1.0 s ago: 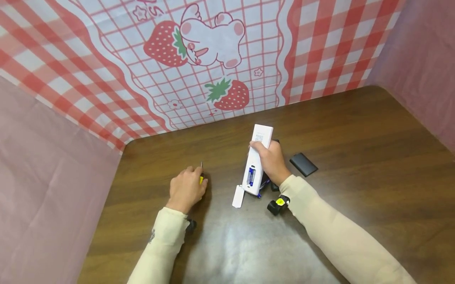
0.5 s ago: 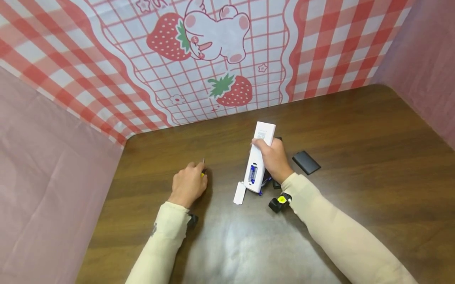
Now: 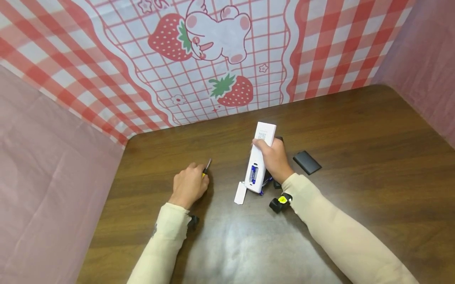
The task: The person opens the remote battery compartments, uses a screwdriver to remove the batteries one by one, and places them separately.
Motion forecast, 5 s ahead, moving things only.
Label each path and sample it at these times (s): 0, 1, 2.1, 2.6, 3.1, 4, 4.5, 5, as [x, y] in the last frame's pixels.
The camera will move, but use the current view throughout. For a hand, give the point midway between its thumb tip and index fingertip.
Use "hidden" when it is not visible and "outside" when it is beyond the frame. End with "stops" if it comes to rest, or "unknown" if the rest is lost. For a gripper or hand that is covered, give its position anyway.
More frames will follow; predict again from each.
yellow and black screwdriver: [205, 170] [205, 172] [216, 176] [222, 180] [228, 184] [233, 189] [236, 190] [238, 190]
left hand: [209, 174] [209, 176] [222, 176] [228, 179] [232, 186] [237, 188] [238, 194] [241, 193]

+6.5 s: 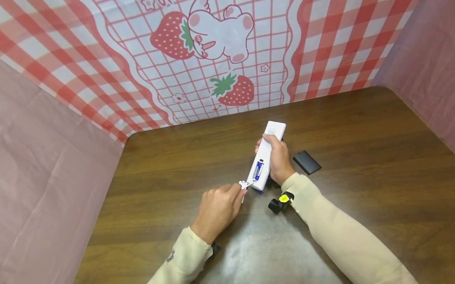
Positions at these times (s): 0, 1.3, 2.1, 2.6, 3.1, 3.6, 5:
yellow and black screwdriver: [241, 189] [238, 185] [238, 185] [238, 186] [238, 185] [239, 184] [234, 182]
left hand: [246, 194] [243, 189] [243, 188] [243, 188] [243, 188] [242, 187] [238, 186]

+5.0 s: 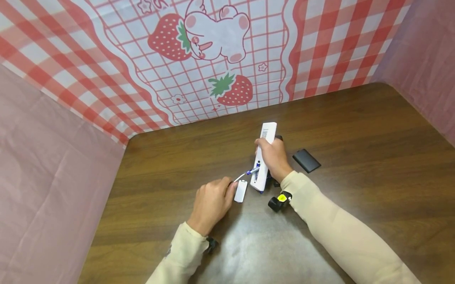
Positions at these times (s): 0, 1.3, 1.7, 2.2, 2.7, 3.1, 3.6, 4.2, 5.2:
blue and silver battery: [253, 170] [255, 174] [255, 177] [255, 178] [255, 182] [253, 183] [247, 187] stops

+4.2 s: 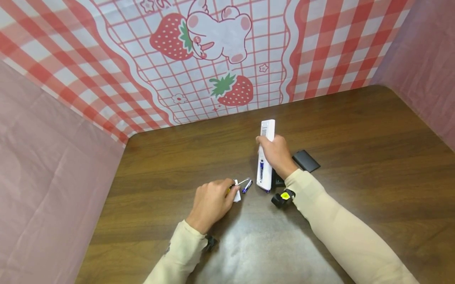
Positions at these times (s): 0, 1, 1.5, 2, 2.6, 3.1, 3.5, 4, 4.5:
white remote control: [266, 155] [264, 156] [263, 157] [262, 158] stops
yellow and black screwdriver: [235, 185] [235, 178] [234, 180] [235, 179] [237, 178] stops
left hand: [240, 187] [238, 180] [240, 179] [240, 180] [243, 179] stops
right hand: [262, 142] [257, 142] [256, 143] [256, 143] [254, 147] stops

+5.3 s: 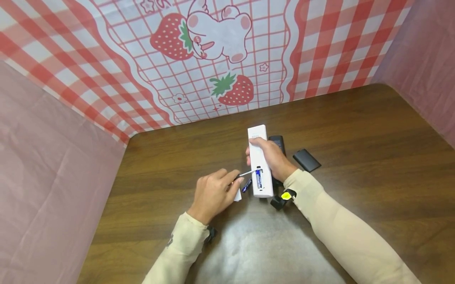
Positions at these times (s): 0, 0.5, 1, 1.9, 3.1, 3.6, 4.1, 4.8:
blue and silver battery: [259, 178] [258, 182] [258, 183] [260, 184] [258, 182] [258, 182] [257, 181] [232, 214]
left hand: [245, 177] [240, 179] [240, 181] stops

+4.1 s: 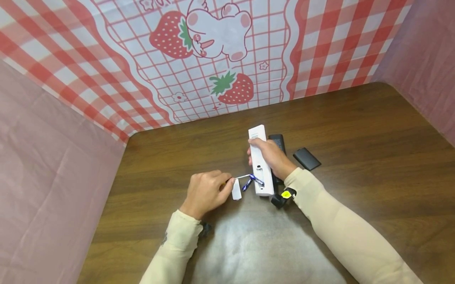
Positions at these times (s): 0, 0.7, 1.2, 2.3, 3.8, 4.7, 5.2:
white remote control: [261, 160] [261, 160] [260, 159] [260, 159] [251, 145] [243, 145] [240, 149]
yellow and black screwdriver: [233, 178] [235, 179] [234, 177] [220, 171] [211, 178] stops
blue and silver battery: [257, 180] [232, 212] stops
left hand: [235, 180] [237, 181] [237, 179] [224, 172] [216, 179] stops
right hand: [252, 147] [254, 146] [254, 146] [253, 147] [251, 131] [243, 132] [243, 137]

